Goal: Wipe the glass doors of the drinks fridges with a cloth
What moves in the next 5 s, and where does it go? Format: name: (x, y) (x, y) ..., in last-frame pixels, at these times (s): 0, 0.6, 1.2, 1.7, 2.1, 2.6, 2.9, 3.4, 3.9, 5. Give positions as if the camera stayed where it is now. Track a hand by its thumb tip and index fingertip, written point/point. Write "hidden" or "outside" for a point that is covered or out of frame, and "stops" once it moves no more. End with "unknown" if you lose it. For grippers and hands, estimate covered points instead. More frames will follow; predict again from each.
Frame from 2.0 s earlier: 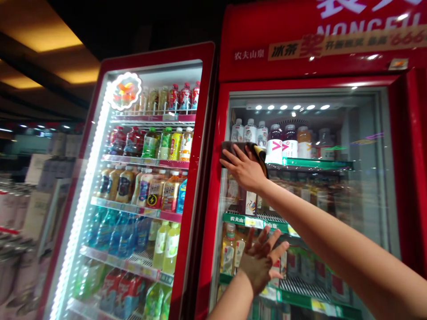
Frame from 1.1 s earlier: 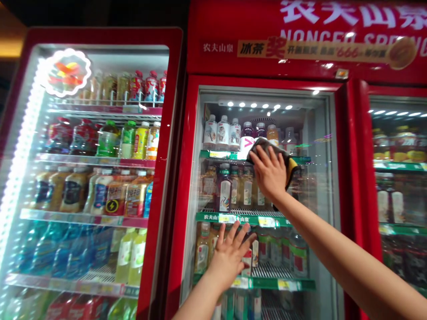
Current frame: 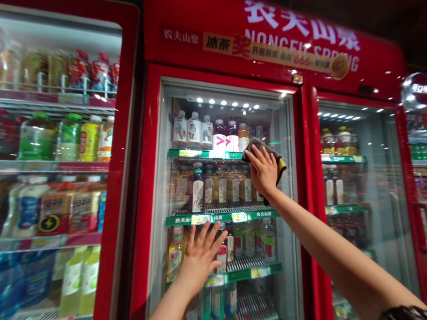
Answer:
grey and yellow cleaning cloth: (266, 163) (289, 156) (293, 166) (306, 156) (301, 152) (292, 154) (287, 149) (274, 145) (264, 146) (222, 155)
right hand: (252, 164)/(245, 152) (279, 155)/(279, 140) (288, 167)/(282, 152) (295, 155)/(288, 146) (289, 150)/(284, 140) (281, 154)/(286, 138) (277, 149)/(278, 134) (261, 145)/(261, 131) (250, 147)/(248, 132) (206, 166)/(198, 152)

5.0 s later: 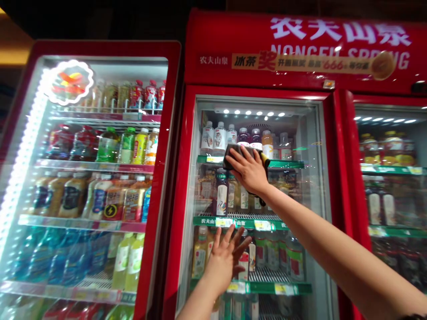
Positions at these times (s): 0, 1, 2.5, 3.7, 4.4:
grey and yellow cleaning cloth: (247, 160) (223, 157) (196, 153) (208, 157) (254, 150)
left hand: (247, 266)/(251, 239) (249, 276)/(250, 243) (249, 277)/(251, 245) (249, 278)/(250, 244) (251, 274)/(251, 242)
right hand: (232, 170)/(225, 157) (209, 163)/(201, 154) (180, 164)/(174, 157) (196, 165)/(188, 154) (240, 151)/(236, 138)

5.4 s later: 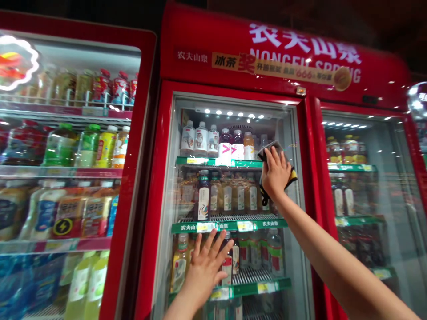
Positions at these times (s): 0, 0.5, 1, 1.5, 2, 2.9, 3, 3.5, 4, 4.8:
grey and yellow cleaning cloth: (277, 165) (281, 165) (296, 163) (295, 153) (287, 147) (233, 146) (238, 144) (209, 148) (183, 153) (176, 156)
left hand: (223, 270)/(232, 241) (228, 254)/(236, 232) (242, 216)/(246, 195) (242, 215)/(247, 195) (242, 216)/(246, 195) (242, 221)/(245, 199) (242, 222)/(245, 199) (241, 223)/(244, 202) (243, 224)/(245, 204) (241, 224)/(245, 206)
right hand: (264, 161)/(263, 147) (272, 163)/(269, 149) (288, 159)/(287, 146) (288, 150)/(287, 138) (276, 145)/(272, 134) (224, 156)/(213, 152) (229, 152)/(217, 150) (196, 159)/(184, 156) (166, 164)/(153, 162) (157, 168)/(146, 161)

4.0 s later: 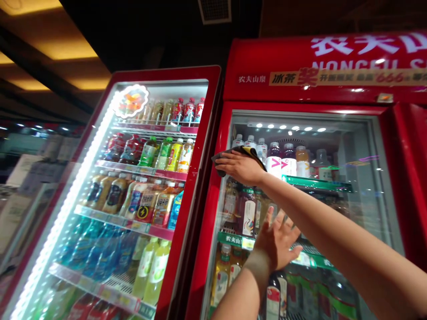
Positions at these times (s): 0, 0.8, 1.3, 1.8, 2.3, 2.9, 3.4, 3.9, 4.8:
grey and yellow cleaning cloth: (240, 160) (233, 162) (261, 161) (303, 165) (339, 170) (387, 179) outside (421, 166) outside
left hand: (303, 247)/(304, 224) (300, 246)/(305, 227) (298, 245)/(301, 224) (299, 242)/(307, 218) (298, 240)/(307, 217) (300, 236)/(309, 214) (301, 236)/(311, 213) (301, 236)/(313, 214) (381, 296)/(404, 270)
right hand: (225, 168)/(214, 166) (217, 171)/(209, 165) (248, 165)/(238, 155) (288, 168)/(279, 155) (322, 169)/(314, 154) (372, 179)/(357, 161) (417, 200)/(393, 178) (397, 165)/(378, 149) outside/(401, 225)

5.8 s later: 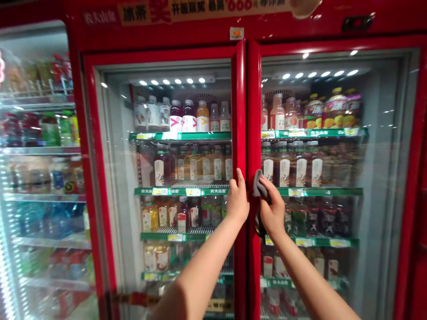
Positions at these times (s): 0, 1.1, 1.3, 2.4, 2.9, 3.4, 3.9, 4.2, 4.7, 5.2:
grey and yellow cleaning cloth: (261, 196) (229, 35) (231, 61) outside hidden hidden hidden hidden hidden hidden
red-framed glass fridge door: (170, 213) (150, 241) (148, 253) (136, 294) outside outside outside outside outside outside
left hand: (244, 192)/(238, 168) (210, 244)/(209, 193) (211, 246)/(207, 197) outside/(161, 237) unknown
right hand: (264, 197)/(259, 178) (210, 18)/outside (211, 63)/(209, 14) outside unknown

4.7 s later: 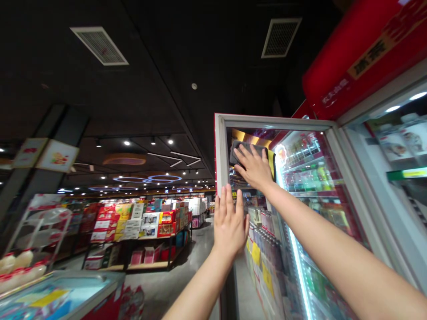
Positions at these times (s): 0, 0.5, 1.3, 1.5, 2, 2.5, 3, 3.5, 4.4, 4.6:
grey and yellow cleaning cloth: (252, 157) (254, 154) (275, 162) (277, 154) (303, 152) (313, 161) (312, 162) (315, 156) (342, 161) (343, 158)
red-framed glass fridge door: (287, 253) (294, 244) (306, 247) (302, 246) (301, 242) (302, 243) (293, 243) (290, 236) (300, 236) (302, 237)
left hand: (246, 213)/(241, 188) (244, 189)/(240, 167) (254, 196)/(251, 177) (262, 196)/(260, 175) (267, 202)/(270, 181) (273, 211)/(280, 189) (279, 207)/(273, 189) (288, 205)/(290, 186) stops
right hand: (236, 166)/(232, 151) (239, 156)/(232, 147) (261, 163)/(255, 151) (265, 160)/(258, 149) (289, 153)/(286, 142) (297, 158)/(295, 146) (302, 160)/(296, 150) (304, 156)/(298, 145) (328, 157)/(329, 146) (328, 153)/(327, 144)

